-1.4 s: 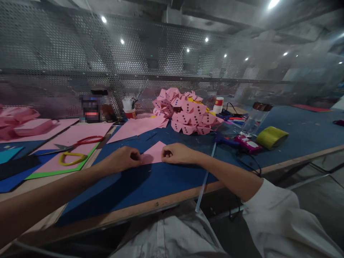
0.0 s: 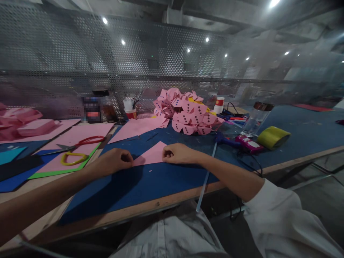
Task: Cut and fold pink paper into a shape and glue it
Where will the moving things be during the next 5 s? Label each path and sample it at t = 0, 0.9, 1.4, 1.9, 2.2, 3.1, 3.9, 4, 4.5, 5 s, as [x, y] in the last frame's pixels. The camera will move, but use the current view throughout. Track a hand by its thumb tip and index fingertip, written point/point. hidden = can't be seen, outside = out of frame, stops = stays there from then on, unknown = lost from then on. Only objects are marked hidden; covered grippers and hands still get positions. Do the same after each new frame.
left hand: [132, 164]/[131, 165] [128, 164]/[126, 166] [127, 165]/[126, 166] [124, 165]/[123, 166] [121, 165]/[118, 167] [124, 165]/[122, 166] [151, 161]/[150, 164] [151, 160]/[150, 164] [151, 159]/[151, 160] [152, 159]/[152, 160]

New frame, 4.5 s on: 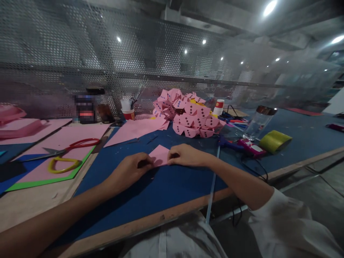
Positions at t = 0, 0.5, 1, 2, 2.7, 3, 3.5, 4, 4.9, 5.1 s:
left hand: [154, 164]/[153, 165] [154, 164]/[153, 165] [154, 164]/[155, 166] [152, 165]/[155, 168] [153, 166]/[156, 168] [153, 165]/[164, 163] [151, 165]/[165, 162] [150, 165]/[166, 163] [150, 166]/[163, 165] [149, 166]/[163, 165]
right hand: [169, 163]/[168, 162] [170, 162]/[170, 160] [173, 162]/[175, 160] [176, 162]/[178, 160] [182, 161]/[185, 159] [183, 160]/[187, 159] [185, 160]/[191, 158] [188, 160]/[191, 157] [168, 163]/[165, 162] [168, 164]/[166, 162]

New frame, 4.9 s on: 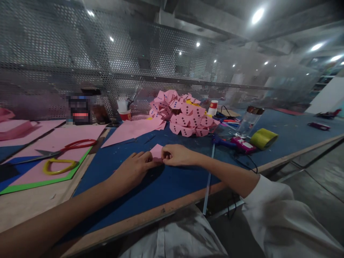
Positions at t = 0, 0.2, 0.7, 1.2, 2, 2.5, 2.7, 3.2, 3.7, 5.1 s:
left hand: [148, 164]/[161, 163] [148, 164]/[161, 163] [148, 164]/[163, 163] [149, 163]/[164, 162] [149, 165]/[159, 164] [152, 162]/[156, 164] [156, 161]/[157, 162] [155, 162]/[156, 162] [153, 162]/[151, 164] [136, 168]/[134, 169]
right hand: [166, 161]/[164, 160] [166, 162]/[164, 160] [175, 160]/[174, 158] [188, 156]/[186, 156] [164, 160]/[162, 160] stops

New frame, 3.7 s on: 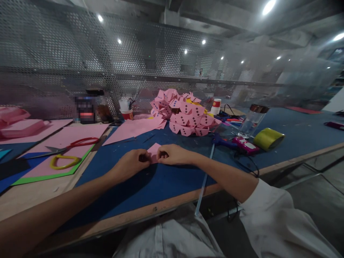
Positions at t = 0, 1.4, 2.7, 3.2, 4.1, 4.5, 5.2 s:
left hand: [149, 161]/[148, 163] [133, 166]/[131, 167] [126, 167]/[125, 169] [126, 167]/[125, 169] [123, 168]/[123, 169] [120, 169]/[120, 170] [116, 165]/[115, 166]

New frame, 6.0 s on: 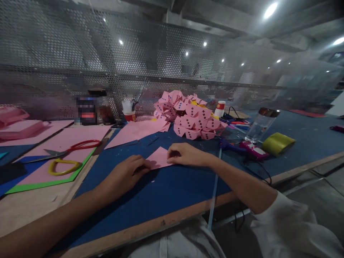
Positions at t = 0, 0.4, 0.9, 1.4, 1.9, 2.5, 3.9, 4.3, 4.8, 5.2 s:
left hand: [149, 168]/[150, 170] [149, 167]/[150, 169] [151, 165]/[148, 166] [150, 165]/[148, 166] [149, 166]/[152, 168] [155, 165]/[156, 167] [154, 165]/[161, 167] [154, 165]/[159, 168] [157, 165]/[160, 168] [157, 165]/[162, 166]
right hand: [168, 162]/[169, 160] [168, 166]/[169, 164] [168, 163]/[169, 162] [171, 162]/[172, 160] [172, 162]/[173, 160] [176, 161]/[177, 160] [165, 165]/[164, 163] [166, 165]/[167, 162] [176, 162]/[176, 161] [184, 160]/[183, 159]

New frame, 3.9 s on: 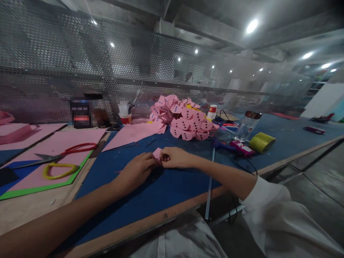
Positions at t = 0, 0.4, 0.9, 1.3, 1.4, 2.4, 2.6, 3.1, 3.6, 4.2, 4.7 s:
left hand: [153, 164]/[160, 167] [153, 165]/[158, 168] [156, 164]/[159, 167] [157, 164]/[161, 166] [156, 164]/[161, 166] [156, 165]/[160, 167] [155, 165]/[159, 167] [154, 165]/[157, 168] [160, 162]/[159, 164] [157, 163]/[154, 165] [153, 165]/[149, 167]
right hand: [164, 165]/[162, 163] [165, 164]/[165, 162] [174, 161]/[174, 160] [182, 160]/[180, 159] [182, 159]/[181, 159] [191, 157]/[190, 157] [196, 154]/[195, 154] [167, 163]/[166, 161] stops

